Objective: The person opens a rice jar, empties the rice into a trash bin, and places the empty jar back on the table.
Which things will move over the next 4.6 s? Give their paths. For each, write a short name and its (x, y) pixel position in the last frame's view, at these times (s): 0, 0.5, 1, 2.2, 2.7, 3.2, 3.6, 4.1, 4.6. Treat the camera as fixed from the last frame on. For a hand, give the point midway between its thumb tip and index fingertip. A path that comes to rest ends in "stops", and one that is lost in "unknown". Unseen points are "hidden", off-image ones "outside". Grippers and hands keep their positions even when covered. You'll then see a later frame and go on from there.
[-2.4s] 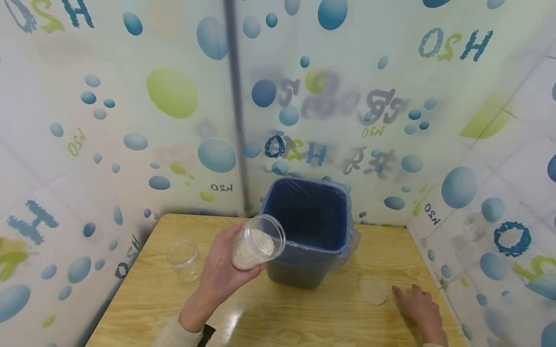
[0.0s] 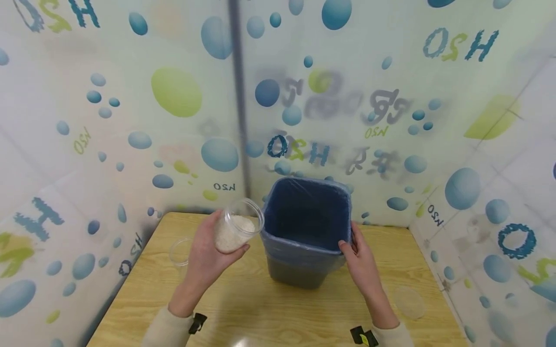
clear plastic rice jar: (238, 227) (238, 218) (243, 212) (256, 206) (260, 208) stops
left hand: (230, 228) (229, 221) (232, 214) (244, 207) stops

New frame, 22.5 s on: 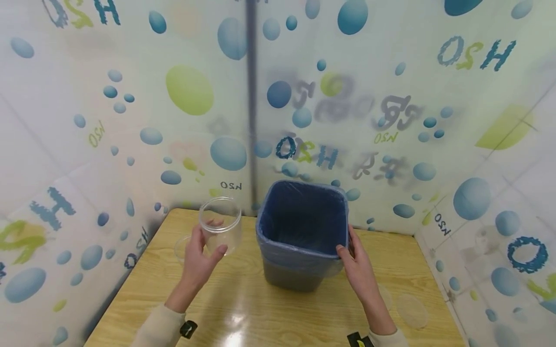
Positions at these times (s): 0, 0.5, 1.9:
clear plastic rice jar: (221, 226) (225, 243) (229, 263)
left hand: (215, 234) (218, 252) (224, 268)

